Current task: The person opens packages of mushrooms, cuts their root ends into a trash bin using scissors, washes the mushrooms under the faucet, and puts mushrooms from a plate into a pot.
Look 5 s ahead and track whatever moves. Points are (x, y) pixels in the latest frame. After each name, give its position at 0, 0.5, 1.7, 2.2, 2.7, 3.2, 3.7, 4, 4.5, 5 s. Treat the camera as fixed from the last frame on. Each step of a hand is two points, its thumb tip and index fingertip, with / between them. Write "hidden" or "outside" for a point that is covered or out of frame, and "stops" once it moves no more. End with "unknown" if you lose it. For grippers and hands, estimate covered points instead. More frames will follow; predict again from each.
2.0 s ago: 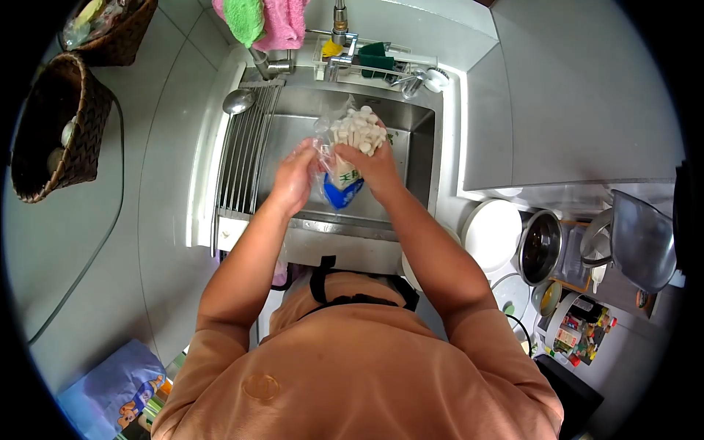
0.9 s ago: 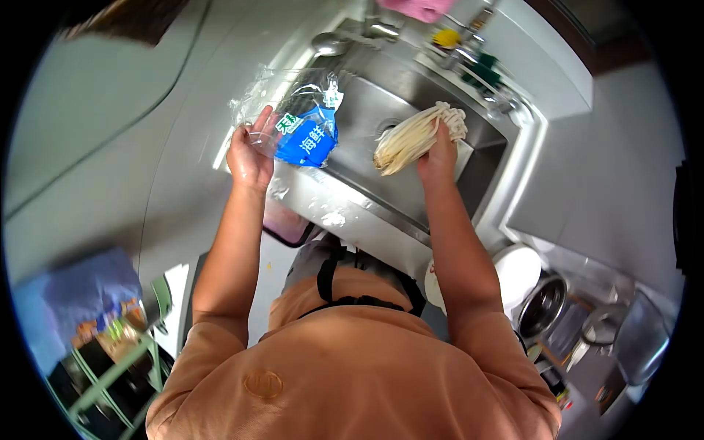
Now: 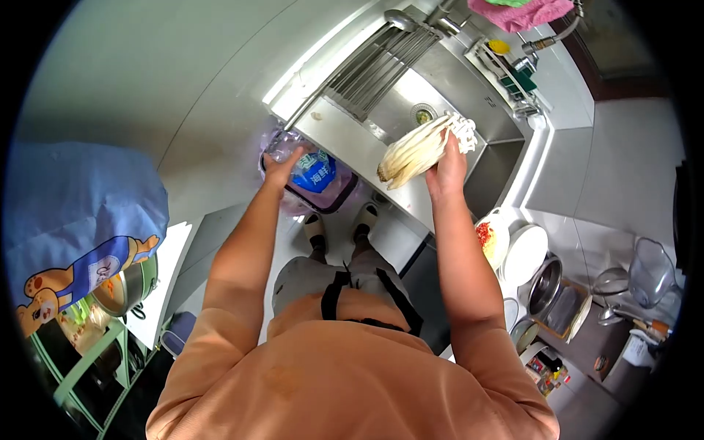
bunch of white mushrooms: (425, 147) (432, 137) (461, 115) (490, 115) (475, 103) (469, 95) (490, 101) (491, 100) (493, 118) (476, 93)
left hand: (297, 150)/(269, 153) (306, 174)/(303, 163) (457, 134)/(452, 121) (494, 139)/(479, 117) (465, 108)/(458, 99) (447, 96)/(449, 95) (470, 97)/(468, 92) (490, 104)/(470, 90) (491, 99)/(483, 95) (480, 93)/(472, 92)
right hand: (446, 131)/(445, 123) (456, 122)/(455, 115) (474, 121)/(462, 112) (491, 127)/(485, 110) (486, 106)/(479, 101) (496, 103)/(482, 99) (508, 112)/(501, 101) (502, 112)/(490, 101) (501, 122)/(486, 111) (488, 113)/(483, 91)

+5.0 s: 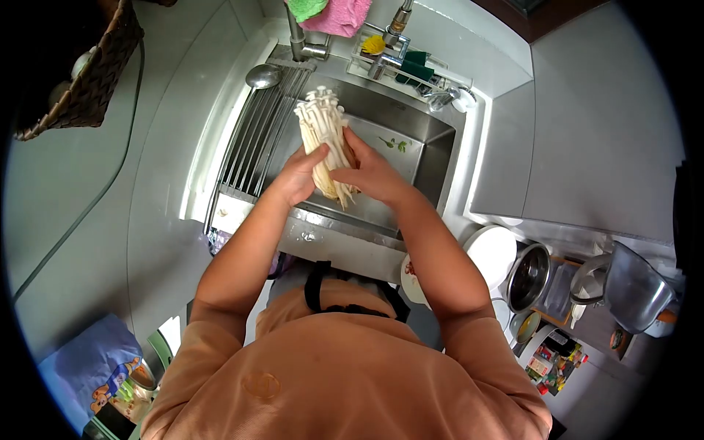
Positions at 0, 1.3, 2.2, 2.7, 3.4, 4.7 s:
bunch of white mushrooms: (326, 143) (245, 223) (247, 230) (248, 227) (246, 231) (246, 236)
left hand: (325, 144)/(333, 135) (249, 227)/(264, 221) (226, 241)/(223, 239) (233, 240)/(241, 239) (238, 247)/(238, 241) (213, 249)/(217, 245)
right hand: (331, 170)/(341, 130) (262, 251)/(258, 213) (269, 258)/(258, 206) (273, 253)/(260, 208) (270, 264)/(254, 223) (255, 280)/(244, 269)

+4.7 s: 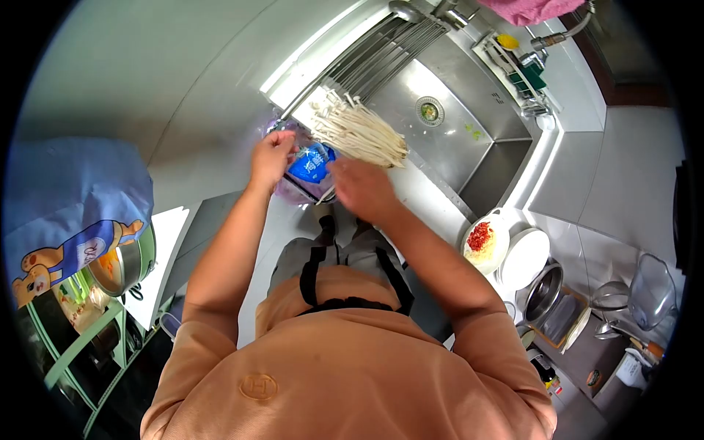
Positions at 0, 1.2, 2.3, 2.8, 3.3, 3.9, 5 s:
metal faucet lever: (466, 19) (466, 19) (483, 25) (488, 24) (488, 24) (478, 21) hidden
left hand: (291, 136)/(294, 135) (331, 137)/(330, 125) (475, 38)/(469, 31) (485, 76)/(496, 86) (478, 77)/(474, 82) (463, 33)/(467, 20) (166, 350)/(153, 344)
right hand: (338, 185)/(332, 167) (386, 156)/(383, 146) (491, 99)/(493, 97) (487, 69)/(482, 68) (474, 82)/(464, 76) (506, 105)/(499, 107) (159, 343)/(144, 331)

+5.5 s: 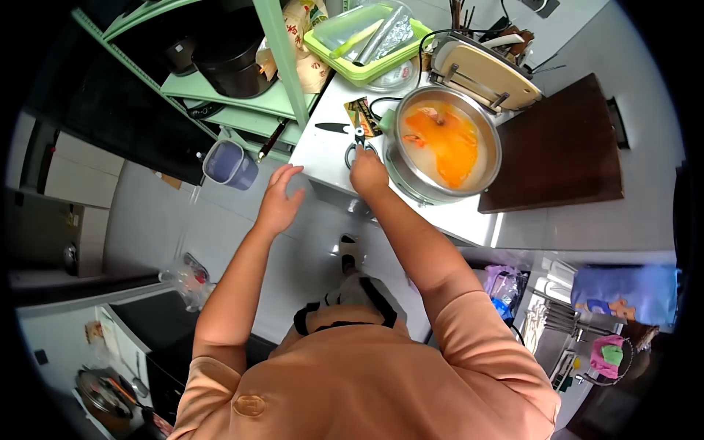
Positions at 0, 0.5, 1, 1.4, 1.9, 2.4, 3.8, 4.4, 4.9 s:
bunch of white mushrooms: (535, 326) (535, 326) (535, 326) (535, 326) (535, 326) (527, 339) (505, 307) (509, 309) (508, 313)
black-handled kitchen scissors: (360, 141) (354, 136) (441, 288) (484, 386) (502, 383) (511, 373) (501, 346) (505, 347) (508, 347)
left hand: (301, 190)/(301, 168) (282, 144)/(289, 133) (433, 232)/(446, 231) (506, 349)/(539, 343) (520, 341)/(546, 347) (523, 338)/(535, 341) (501, 317)/(514, 307) (506, 317)/(518, 309) (508, 322)/(514, 319)
right hand: (359, 162)/(360, 154) (353, 163)/(371, 139) (421, 300)/(454, 291) (470, 374)/(476, 380) (491, 373)/(492, 378) (503, 363)/(502, 368) (490, 345)/(488, 341) (500, 342)/(491, 339) (501, 342)/(497, 336)

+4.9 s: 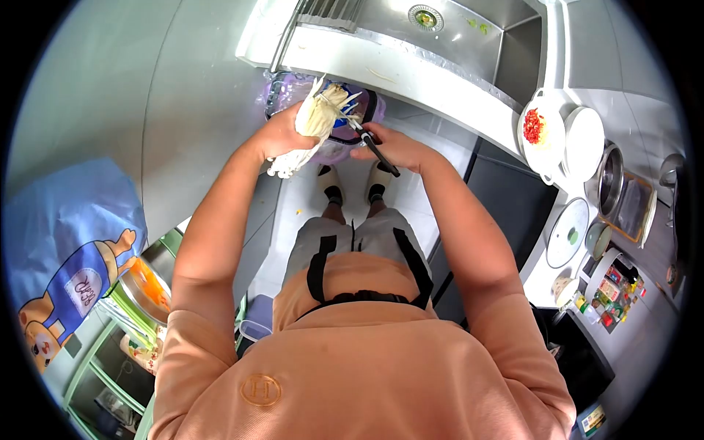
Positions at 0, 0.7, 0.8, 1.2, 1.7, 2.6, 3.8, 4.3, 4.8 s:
bunch of white mushrooms: (307, 130) (292, 120) (289, 120) (289, 122) (292, 125) (294, 127) (265, 136) (300, 79) outside
black-handled kitchen scissors: (366, 137) (374, 139) (362, 143) (354, 133) (351, 135) (358, 130) (371, 130) (429, 62) outside
left hand: (316, 142)/(320, 111) (299, 140)/(290, 112) (295, 135)/(291, 106) (301, 130)/(301, 105) (303, 131)/(305, 106) (303, 124)/(308, 111) (266, 131)/(268, 116) (293, 65)/(299, 51) outside
right hand: (352, 155)/(357, 134) (363, 155)/(373, 151) (351, 159)/(361, 150) (343, 146)/(358, 148) (337, 147)/(355, 144) (343, 143)/(349, 132) (387, 148)/(386, 126) (439, 89)/(444, 58) outside

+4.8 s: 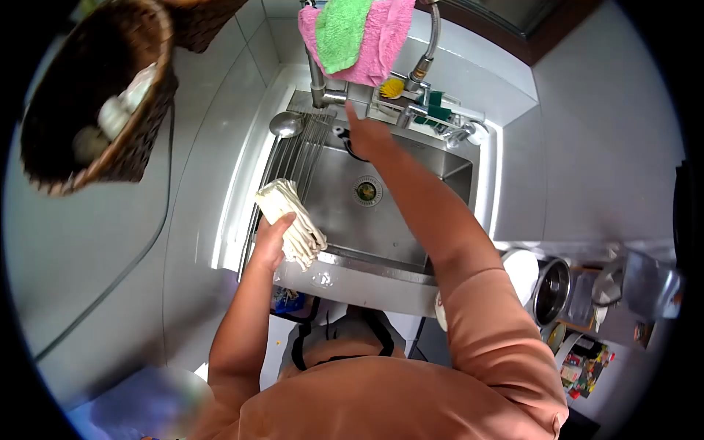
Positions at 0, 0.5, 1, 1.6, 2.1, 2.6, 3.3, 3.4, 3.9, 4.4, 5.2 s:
bunch of white mushrooms: (292, 222) (291, 219) (312, 215) (320, 214) (319, 217) (319, 217) (314, 222) (306, 225) (251, 244) (274, 229) (375, 187)
black-handled kitchen scissors: (343, 134) (335, 118) (386, 215) (386, 211) (386, 219) (392, 214) (375, 156) (364, 188) (292, 177) stops
left hand: (292, 214)/(291, 203) (293, 210)/(292, 202) (317, 203)/(315, 193) (324, 202)/(320, 194) (324, 204)/(320, 196) (323, 204)/(321, 197) (319, 210)/(315, 200) (309, 214)/(305, 204) (249, 233)/(248, 223) (271, 217)/(270, 207) (375, 171)/(368, 159)
right hand: (358, 137)/(352, 103) (343, 120)/(353, 90) (400, 225)/(398, 210) (387, 224)/(382, 227) (393, 225)/(374, 234) (396, 223)/(382, 229) (364, 165)/(367, 173) (359, 192)/(369, 183) (288, 191)/(294, 190) (293, 188)/(293, 185) (380, 165)/(379, 162)

